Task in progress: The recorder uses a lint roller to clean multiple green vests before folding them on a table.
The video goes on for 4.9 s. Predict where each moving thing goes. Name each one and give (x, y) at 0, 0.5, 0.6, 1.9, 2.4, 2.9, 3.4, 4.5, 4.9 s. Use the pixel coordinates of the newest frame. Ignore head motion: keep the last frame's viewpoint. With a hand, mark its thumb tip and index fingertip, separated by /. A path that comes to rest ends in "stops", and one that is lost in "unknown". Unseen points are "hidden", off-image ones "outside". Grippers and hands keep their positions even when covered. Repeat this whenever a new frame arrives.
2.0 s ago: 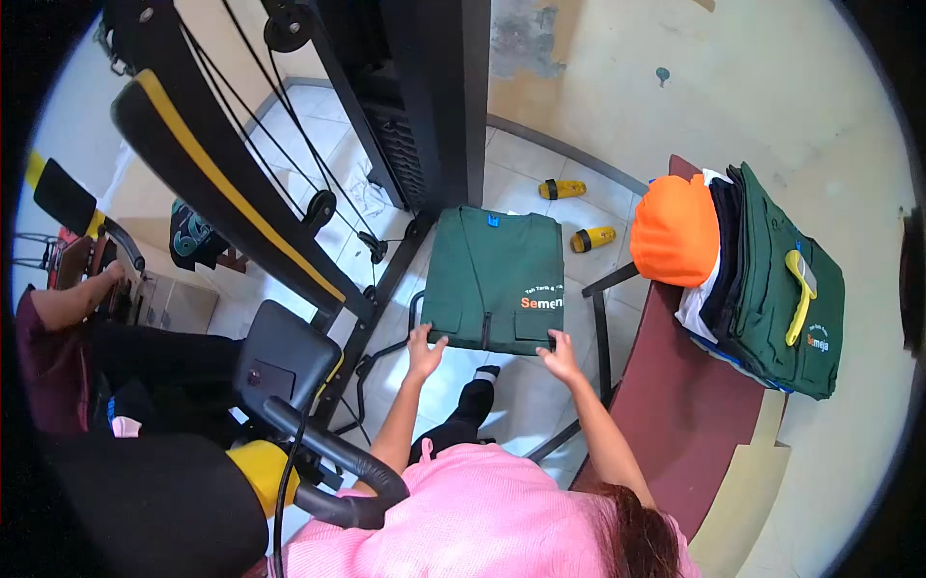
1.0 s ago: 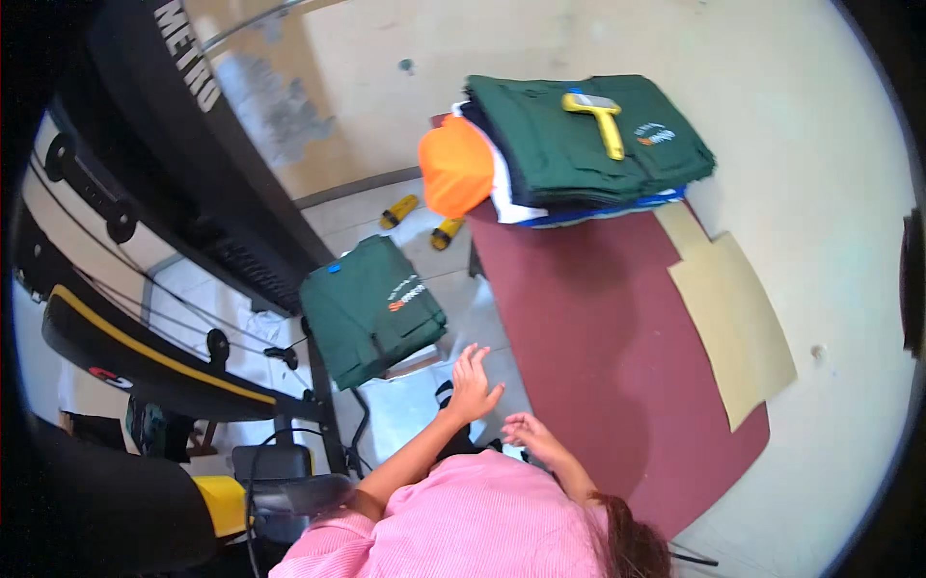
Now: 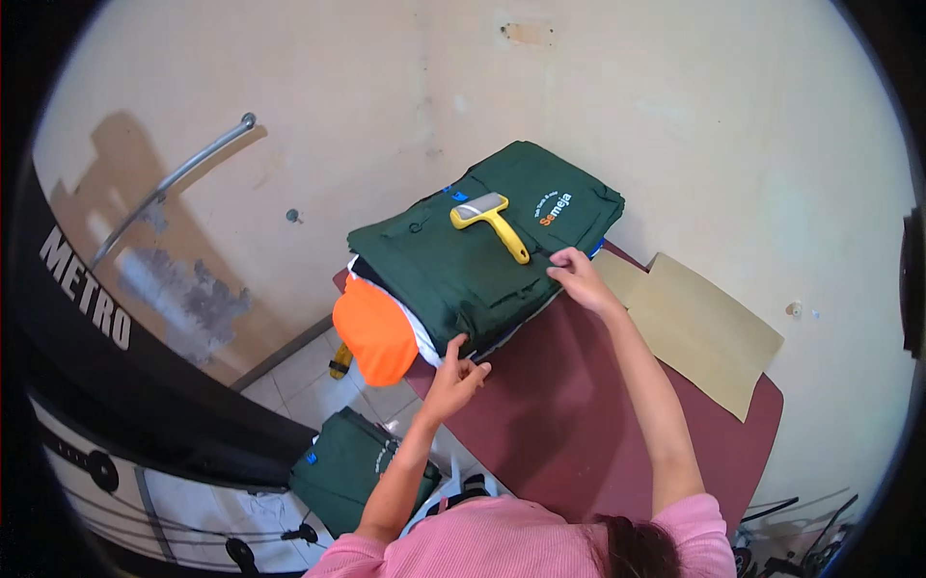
green zippered vest: (485, 246) (475, 239) (470, 251) (631, 467) (634, 493) (665, 496) stops
yellow lint roller: (491, 223) (480, 222) (484, 226) (721, 520) (687, 532) (632, 432) outside (704, 505) (694, 508)
left hand: (487, 365)/(467, 340) (465, 336)/(449, 355) (424, 344)/(418, 357) (512, 463)/(499, 455) (515, 463)/(494, 454) (573, 515)/(585, 489) (649, 516)/(664, 481) (570, 428)/(561, 408) (571, 422)/(560, 411)
right hand: (549, 268)/(553, 259) (496, 251)/(511, 239) (514, 249)/(530, 238) (691, 548)/(698, 550) (666, 561)/(661, 573) (630, 448)/(625, 462) outside (686, 523)/(681, 520) (677, 530)/(671, 526)

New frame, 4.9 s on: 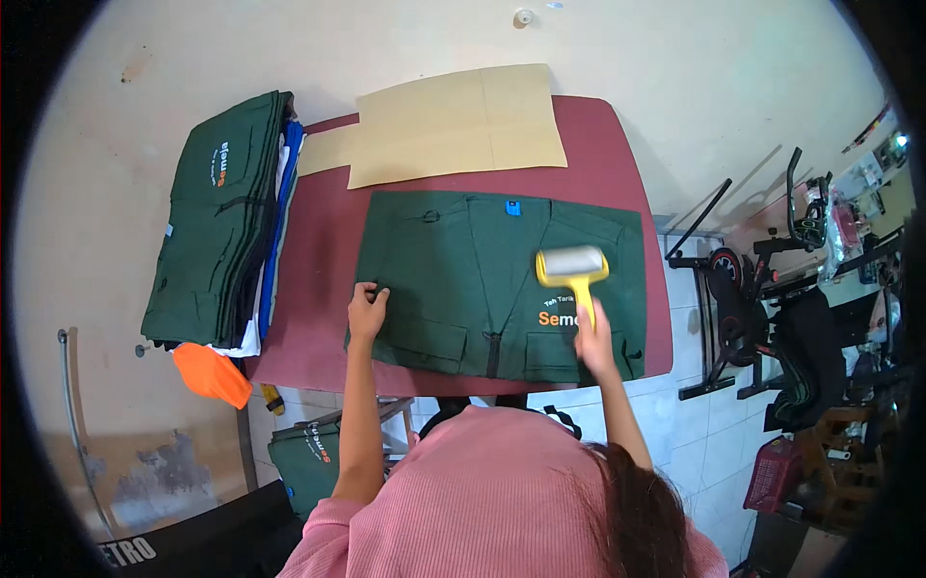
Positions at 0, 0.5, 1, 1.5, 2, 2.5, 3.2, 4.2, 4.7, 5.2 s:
green zippered vest: (499, 285) (499, 285) (502, 283) (505, 280) (610, 217) (742, 136) (483, 256) stops
yellow lint roller: (576, 276) (629, 332) (618, 263) (611, 253) (778, 159) hidden (481, 200) (575, 349) (354, 338) (635, 399)
left hand: (387, 289)/(373, 287) (387, 270)/(382, 275) (396, 268)/(391, 274) (409, 258)/(406, 262) (549, 238)/(553, 241) (826, 283)/(813, 278) (306, 386)/(285, 380) (403, 345)/(374, 320) (330, 352)/(325, 339) (440, 326)/(448, 302)
right hand: (584, 307)/(579, 305) (614, 358)/(627, 362) (612, 291)/(626, 287) (605, 285)/(618, 280) (780, 202)/(781, 190) unknown

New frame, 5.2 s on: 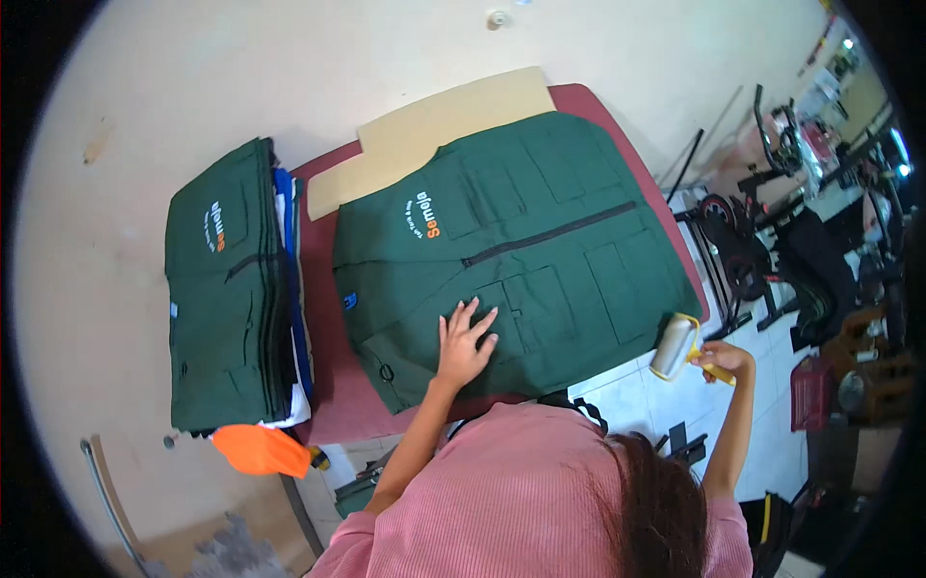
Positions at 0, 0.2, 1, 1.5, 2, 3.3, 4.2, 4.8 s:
yellow lint roller: (684, 351) (609, 294) (631, 336) (582, 142) (641, 269) (537, 228) (550, 164) (637, 195)
left hand: (491, 339)/(493, 314) (500, 341)/(498, 312) (499, 340)/(495, 312) (493, 334)/(472, 314) (515, 250)/(485, 224) (538, 102)/(516, 91) (454, 357)/(425, 362) (458, 351)/(428, 356)
right hand: (689, 356)/(695, 361) (622, 297)/(625, 316) (637, 344)/(621, 363) (579, 139)/(581, 143) (659, 289)/(648, 287) (572, 243)/(548, 231) (580, 182)/(564, 172) (673, 199)/(663, 199)

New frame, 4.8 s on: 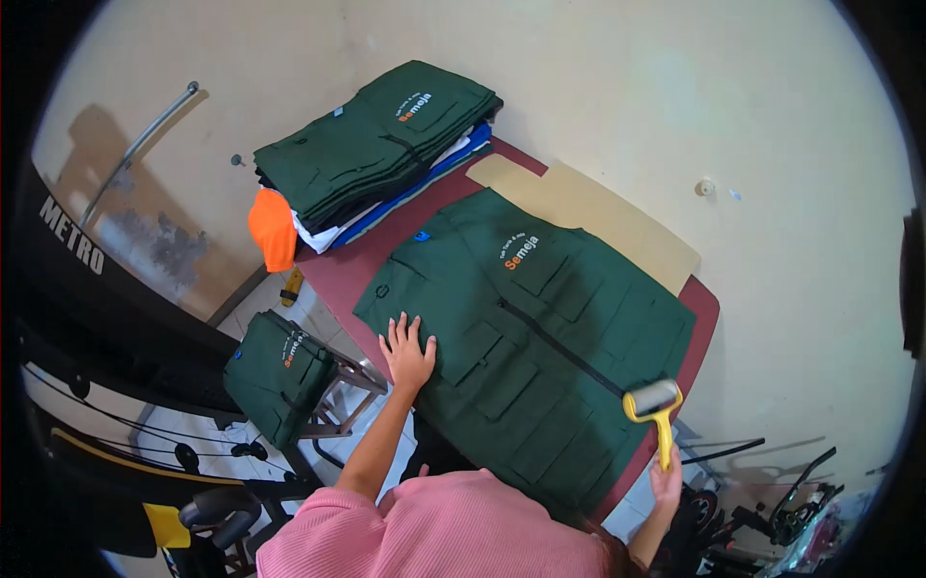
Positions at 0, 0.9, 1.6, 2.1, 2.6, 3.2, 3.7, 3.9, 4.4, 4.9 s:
yellow lint roller: (657, 413) (522, 250) (526, 394) (559, 288) (525, 253) (494, 363) (401, 283) (441, 324) (533, 458) (399, 347)
left hand: (431, 339)/(415, 318) (373, 312)/(370, 307) (417, 268)/(421, 263) (413, 266)/(405, 273) (413, 267)/(403, 274) (407, 286)/(405, 272) (384, 267)/(384, 261) (387, 278)/(385, 269) stops
right hand: (674, 446)/(669, 438) (556, 255)/(557, 274) (546, 448)/(523, 460) (565, 329)/(541, 344) (516, 279)/(492, 291) (548, 401)/(542, 408) (438, 308)/(435, 320) (486, 358)/(482, 364) (583, 495)/(574, 509) (445, 363)/(448, 379)

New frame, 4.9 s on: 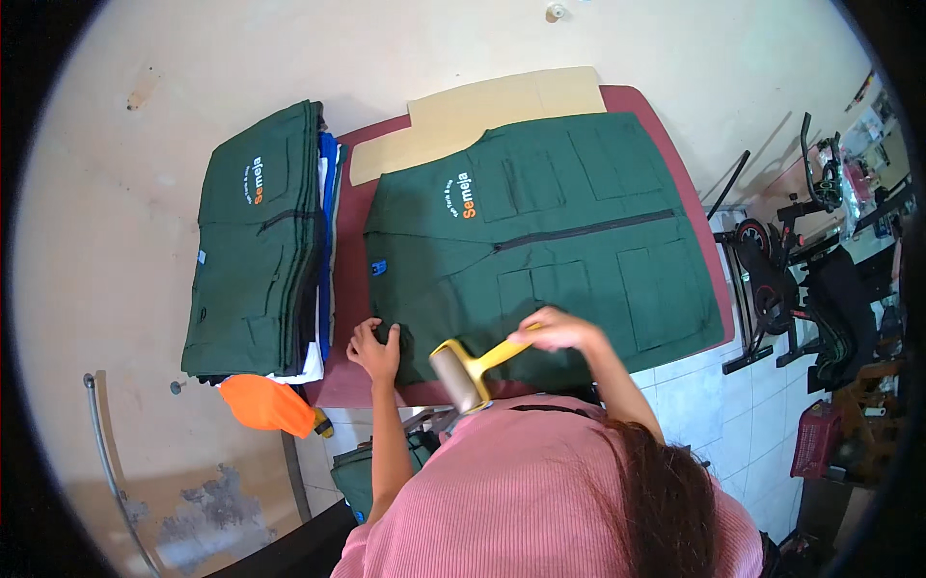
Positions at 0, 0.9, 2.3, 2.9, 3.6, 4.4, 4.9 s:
yellow lint roller: (472, 368) (517, 300) (587, 230) (459, 268) (221, 287) stops
left hand: (395, 327)/(378, 322) (548, 372)/(502, 369) (520, 344)/(486, 339) (491, 457)/(472, 461) (403, 368)/(384, 364) (398, 354)/(400, 373) (383, 316)/(386, 322)
right hand: (518, 337)/(530, 345) (566, 273)/(566, 288) (631, 221)/(630, 234) (466, 280)/(457, 299) (371, 300)/(366, 296) (696, 337)/(727, 328) (697, 299)/(700, 315)

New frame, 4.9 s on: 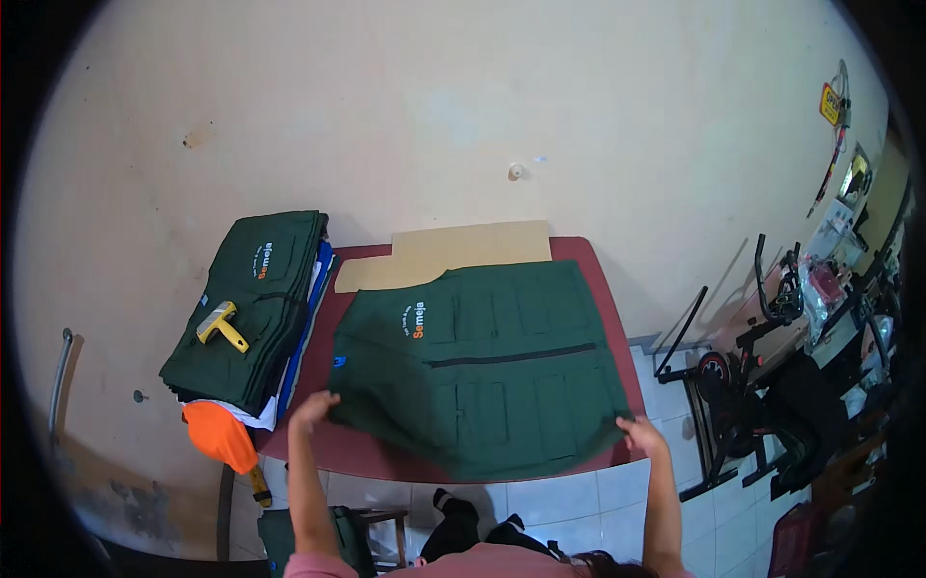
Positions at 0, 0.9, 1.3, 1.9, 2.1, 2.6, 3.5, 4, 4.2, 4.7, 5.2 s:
green zippered vest: (477, 364) (526, 316) (512, 365) (492, 377) (490, 388) (498, 413) (496, 422) stops
tan cardboard folding template: (456, 250) (456, 250) (456, 250) (456, 250) (456, 250) (456, 250) (461, 305) (484, 283) (490, 263) (482, 253) (486, 239)
left hand: (339, 394)/(341, 400) (101, 160)/(115, 168) (247, 236)/(259, 237) (382, 430)/(371, 422) (375, 443)/(368, 441) (338, 401)/(344, 395) (399, 407)/(389, 410) stops
right hand: (618, 420)/(621, 434) (861, 189)/(843, 176) (753, 221)/(729, 227) (618, 437)/(621, 421) (624, 451)/(627, 436) (678, 403)/(673, 409) (552, 306)/(574, 300) (584, 286)/(583, 291) (589, 274)/(589, 282) (587, 243)/(585, 250) (575, 249)/(576, 253)

